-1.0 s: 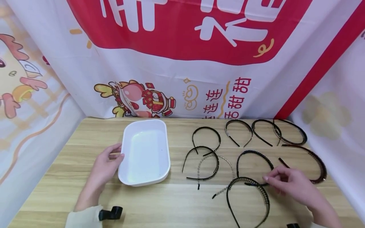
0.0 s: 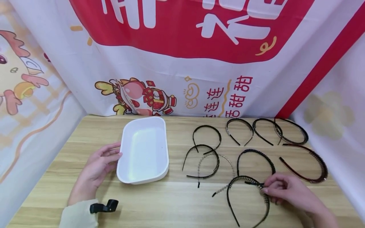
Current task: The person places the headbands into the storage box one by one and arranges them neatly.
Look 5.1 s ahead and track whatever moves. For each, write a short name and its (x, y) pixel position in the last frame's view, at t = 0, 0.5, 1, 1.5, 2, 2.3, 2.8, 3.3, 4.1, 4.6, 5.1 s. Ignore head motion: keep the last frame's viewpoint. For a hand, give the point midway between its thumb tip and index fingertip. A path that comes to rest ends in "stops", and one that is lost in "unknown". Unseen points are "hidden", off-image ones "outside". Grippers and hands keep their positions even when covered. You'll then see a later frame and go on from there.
black toothed headband: (248, 199) (247, 198) (248, 198) (247, 199) (247, 199) (247, 199) (247, 199) (248, 198) (231, 166) (224, 160) (210, 154)
right hand: (261, 188) (260, 188) (259, 188) (259, 187) (259, 188) (260, 188) (259, 190) (260, 188) (245, 160) (238, 154) (223, 146)

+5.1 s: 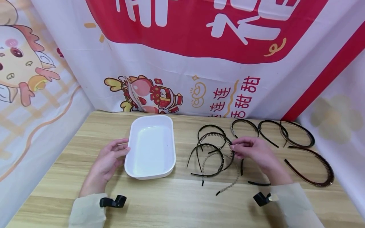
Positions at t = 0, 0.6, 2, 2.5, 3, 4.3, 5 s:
black toothed headband: (215, 153) (193, 142) (149, 145) (150, 145) (150, 145) (151, 147) (152, 148)
right hand: (229, 145) (206, 134) (158, 134) (159, 134) (159, 134) (162, 135) (171, 136)

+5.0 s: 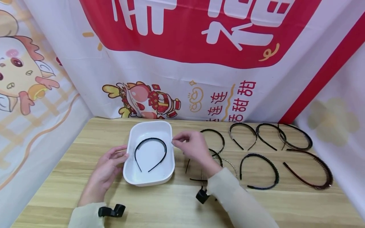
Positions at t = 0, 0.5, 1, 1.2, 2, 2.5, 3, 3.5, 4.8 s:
black toothed headband: (205, 165) (205, 165) (205, 165) (205, 165) (208, 159) (209, 160) (209, 161) (210, 164) (213, 155)
right hand: (170, 141) (202, 149) (218, 159) (217, 162) (218, 165) (217, 165) (216, 166) (216, 166) (220, 157)

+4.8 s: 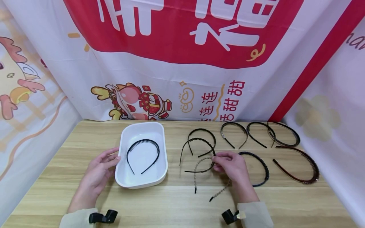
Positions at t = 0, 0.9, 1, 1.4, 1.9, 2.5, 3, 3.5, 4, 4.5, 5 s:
black toothed headband: (198, 155) (187, 150) (186, 149) (178, 147) (171, 145) (163, 144) (154, 145) (147, 146) (143, 148) (142, 150) (141, 153)
right hand: (212, 156) (201, 149) (199, 148) (192, 145) (185, 144) (176, 141) (166, 140) (159, 140) (155, 141) (152, 143) (151, 144)

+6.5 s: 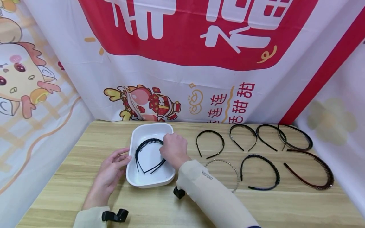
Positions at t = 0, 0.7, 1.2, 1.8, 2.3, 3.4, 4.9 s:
right hand: (163, 147) (160, 146) (161, 141) (176, 146) (198, 156) (225, 168) (233, 180)

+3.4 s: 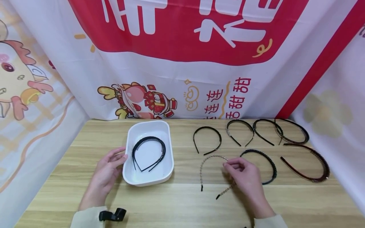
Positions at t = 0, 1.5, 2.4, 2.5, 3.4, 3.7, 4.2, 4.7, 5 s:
right hand: (222, 164) (231, 176) (229, 177) (229, 177) (229, 174) (228, 174) (228, 174) (228, 173) (229, 170)

